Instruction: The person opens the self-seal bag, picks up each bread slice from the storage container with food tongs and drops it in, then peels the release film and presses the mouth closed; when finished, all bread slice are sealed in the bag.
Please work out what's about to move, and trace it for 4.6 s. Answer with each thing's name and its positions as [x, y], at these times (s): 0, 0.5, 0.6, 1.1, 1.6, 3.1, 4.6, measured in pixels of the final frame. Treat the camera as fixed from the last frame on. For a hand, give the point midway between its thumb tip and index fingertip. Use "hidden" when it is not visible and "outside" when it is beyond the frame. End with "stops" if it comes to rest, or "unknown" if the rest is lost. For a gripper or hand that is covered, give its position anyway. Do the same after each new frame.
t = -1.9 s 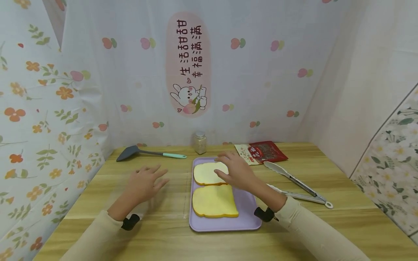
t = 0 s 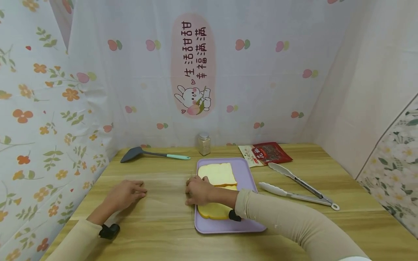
left hand: [147, 196] [144, 191] [143, 190] [143, 189] [142, 188] [140, 185] [140, 189]
right hand: [187, 201] [187, 199] [186, 199] [176, 194] [167, 195] [174, 197] [178, 201]

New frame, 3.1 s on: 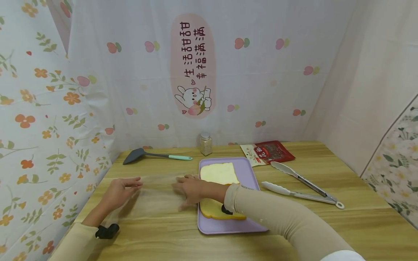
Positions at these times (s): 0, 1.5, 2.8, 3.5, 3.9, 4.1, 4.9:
right hand: [176, 198] [180, 202] [196, 195] [218, 191] [239, 188] [247, 187] [287, 181]

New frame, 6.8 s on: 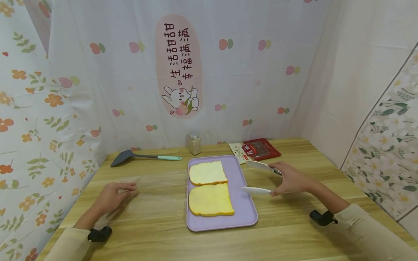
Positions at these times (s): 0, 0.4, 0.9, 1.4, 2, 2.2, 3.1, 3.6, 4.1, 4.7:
metal tongs with white tips: [284, 183] [275, 189] [270, 194] [269, 193] [258, 193] [258, 193] [258, 192] [252, 185] [239, 181] [226, 181]
yellow bread slice: [211, 199] [211, 199] [211, 199] [211, 199] [211, 199] [211, 199] [209, 199] [203, 191] [193, 188] [180, 189]
right hand: [272, 180] [258, 189] [254, 195] [252, 195] [243, 195] [242, 195] [244, 195] [239, 188] [227, 184] [215, 184]

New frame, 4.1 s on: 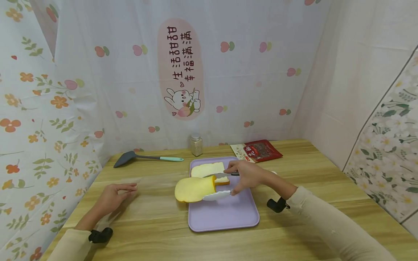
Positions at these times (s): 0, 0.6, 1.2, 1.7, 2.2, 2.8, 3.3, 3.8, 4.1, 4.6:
metal tongs with white tips: [240, 182] [227, 182] [216, 184] [207, 185] [202, 185] [194, 188] [194, 189] [194, 191] [194, 191] [199, 189]
yellow bread slice: [195, 188] [182, 189] [172, 190] [164, 191] [161, 190] [153, 193] [154, 196] stops
right hand: [229, 184] [217, 185] [206, 186] [198, 187] [193, 188] [186, 190] [185, 192] [185, 193] [185, 192] [190, 191]

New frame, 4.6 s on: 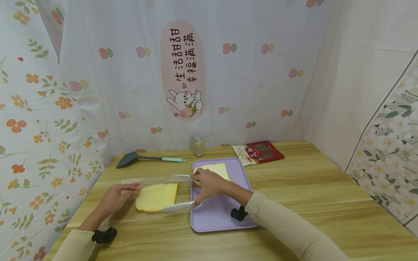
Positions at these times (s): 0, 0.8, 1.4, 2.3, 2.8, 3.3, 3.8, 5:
metal tongs with white tips: [201, 190] [225, 189] [243, 181] [245, 167] stops
right hand: [192, 191] [213, 191] [231, 183] [237, 169] stops

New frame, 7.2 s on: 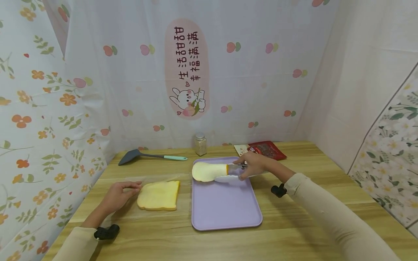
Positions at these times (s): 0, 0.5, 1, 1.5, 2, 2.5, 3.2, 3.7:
metal tongs with white tips: [248, 169] [253, 175] [248, 182] [238, 184] [229, 183] [222, 183] [215, 184] [214, 183]
pale cream bread slice: [210, 172] [211, 179] [203, 187] [193, 189] [186, 190] [178, 190] [172, 192] [172, 190]
right hand: [238, 173] [243, 179] [236, 185] [226, 186] [218, 186] [210, 186] [203, 187] [203, 186]

